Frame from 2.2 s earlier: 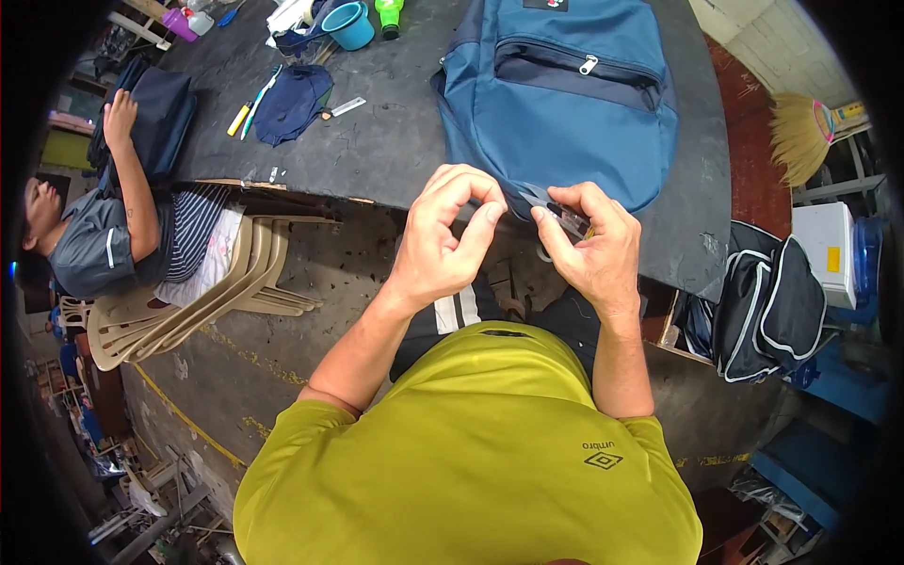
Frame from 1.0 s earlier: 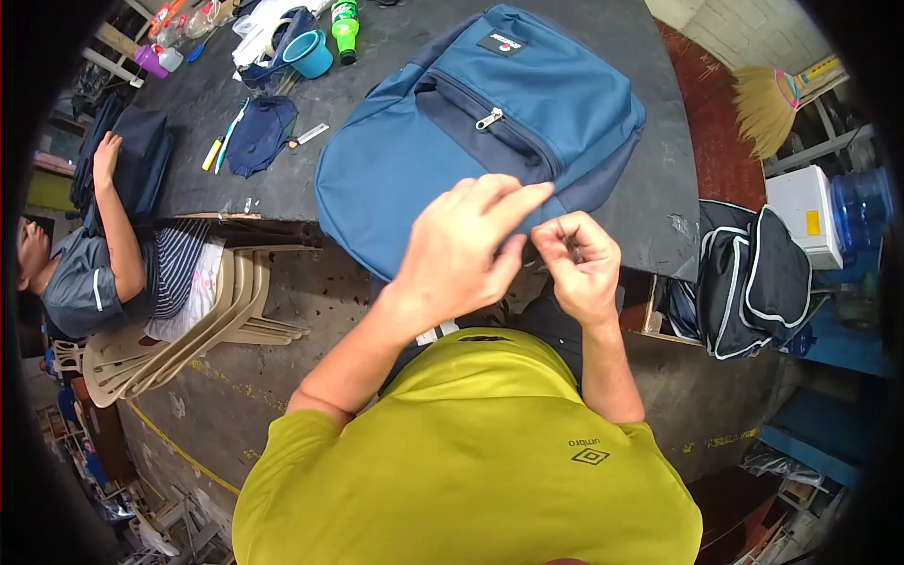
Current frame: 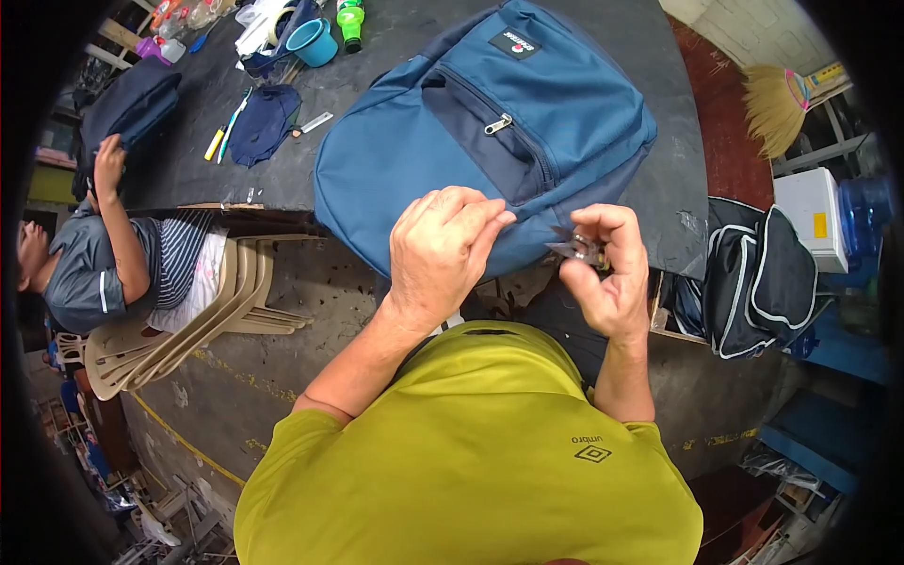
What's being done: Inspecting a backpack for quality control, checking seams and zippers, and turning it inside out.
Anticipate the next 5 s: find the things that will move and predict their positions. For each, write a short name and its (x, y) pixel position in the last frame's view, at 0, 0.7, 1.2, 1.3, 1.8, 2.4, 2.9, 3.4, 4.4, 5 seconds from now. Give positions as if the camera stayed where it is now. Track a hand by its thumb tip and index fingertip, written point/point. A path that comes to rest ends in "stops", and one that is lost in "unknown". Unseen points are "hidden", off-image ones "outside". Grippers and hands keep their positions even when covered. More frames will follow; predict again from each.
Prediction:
blue backpack with navy trim: (483, 138) (485, 142) (484, 141) (484, 141) (486, 135) (461, 138) (437, 139) (432, 141) (428, 146) (427, 148)
small metal thread snips: (581, 249) (547, 226) (585, 203) (615, 184) (669, 106) (533, 289) (582, 174) (588, 186) (563, 186) (566, 187)
left hand: (508, 219)/(496, 212) (514, 240)/(499, 236) (524, 276)/(508, 272) (530, 323)/(515, 316) (506, 249)/(505, 206) (411, 65)/(434, 40) (494, 142)/(517, 131) (544, 152)/(545, 139) (523, 141)/(524, 149) (525, 131)/(526, 139)
right hand: (549, 261)/(573, 222) (532, 231)/(552, 224) (562, 203)/(584, 197) (588, 179)/(612, 174) (640, 90)/(646, 88) (517, 260)/(520, 264) (561, 163)/(574, 138) (564, 178)/(579, 153) (549, 177)/(567, 174) (552, 179)/(571, 174)

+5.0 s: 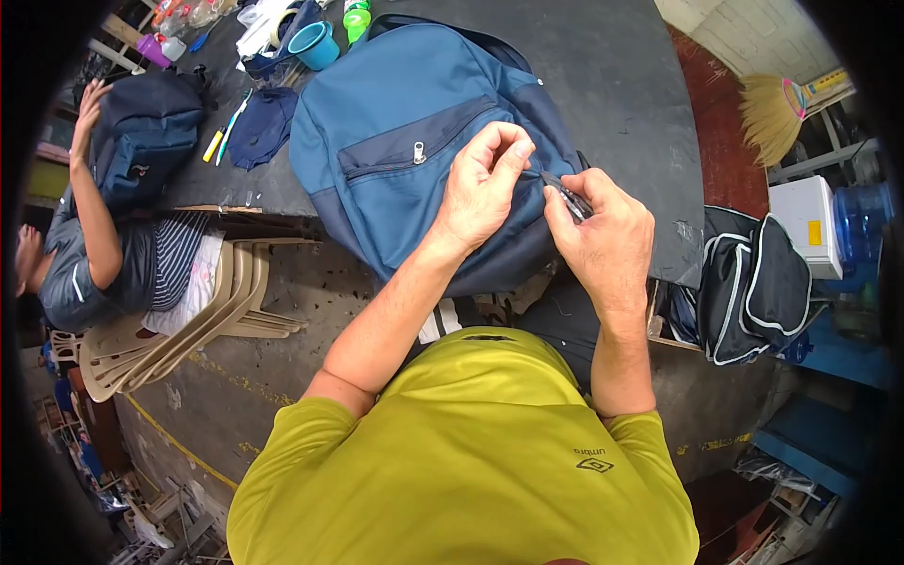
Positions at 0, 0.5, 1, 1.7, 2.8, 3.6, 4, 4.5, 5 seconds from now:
blue backpack with navy trim: (431, 155) (430, 156) (433, 158) (433, 158) (432, 158) (424, 164) (424, 167) (436, 160) (501, 125)
small metal thread snips: (568, 198) (566, 197) (618, 177) (597, 205) (554, 205) (565, 214) (569, 217) (584, 137) (597, 213)
left hand: (528, 141)/(529, 149) (540, 155)/(537, 157) (530, 188)/(546, 161) (518, 169)/(514, 169) (519, 174)/(515, 172) (444, 190)/(454, 184) (438, 209)/(444, 208) (445, 187)/(455, 186) (462, 84)/(472, 82)
right hand: (554, 190)/(573, 185) (555, 196)/(572, 191) (608, 179)/(613, 168) (572, 195)/(592, 169) (540, 196)/(554, 192) (555, 208)/(567, 190) (548, 206)/(555, 194) (555, 127)/(550, 120) (576, 192)/(573, 189)

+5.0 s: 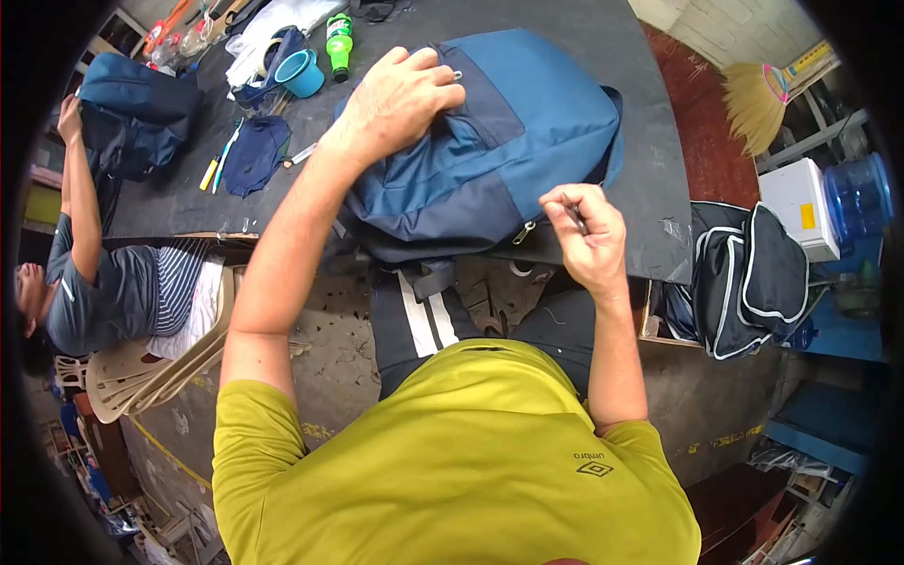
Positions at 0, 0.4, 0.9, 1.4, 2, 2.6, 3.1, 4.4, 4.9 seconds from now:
blue backpack with navy trim: (477, 141) (465, 147) (465, 147) (465, 147) (455, 149) (529, 137) (535, 141) (509, 148) (509, 149)
small metal thread snips: (576, 219) (569, 244) (559, 239) (542, 229) (485, 261) (628, 224) (558, 256) (514, 243) (512, 245)
left hand: (437, 105)/(446, 102) (517, 196)/(516, 186) (494, 200)/(491, 205) (500, 217)/(498, 218) (331, 185)/(320, 175) (409, 176)/(411, 161) (466, 205)/(461, 203) (467, 284)/(465, 283) (468, 279)/(465, 279)
right hand: (554, 200)/(550, 198) (536, 227)/(534, 226) (539, 233)/(555, 220) (526, 222)/(538, 210) (476, 255)/(472, 232) (603, 196)/(608, 187) (542, 243)/(554, 225) (492, 244)/(511, 235) (491, 244)/(510, 237)

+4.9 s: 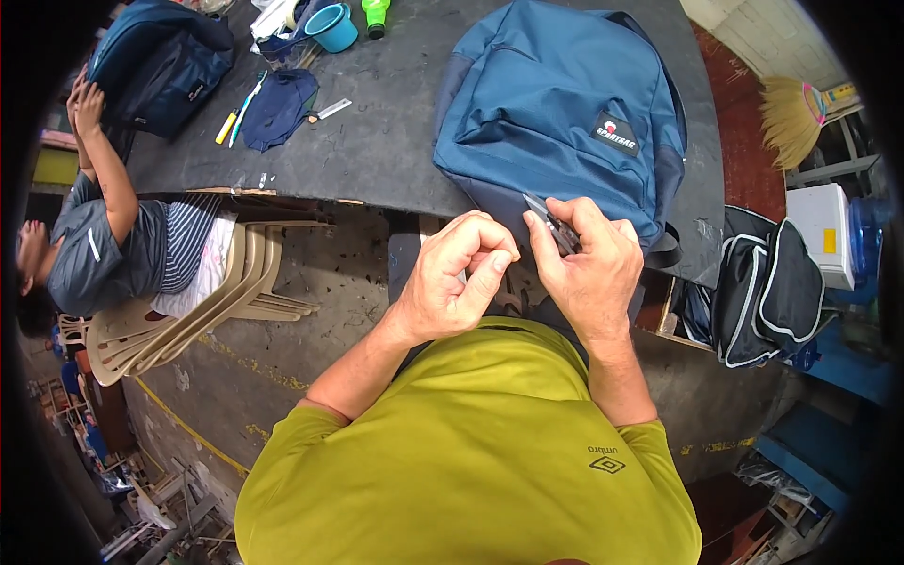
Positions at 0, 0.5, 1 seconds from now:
left hand: (506, 255)/(502, 255) (501, 258)/(502, 259) (191, 212)/(163, 215)
right hand: (530, 221)/(551, 216) (531, 220)/(553, 211) (556, 214)/(573, 212)

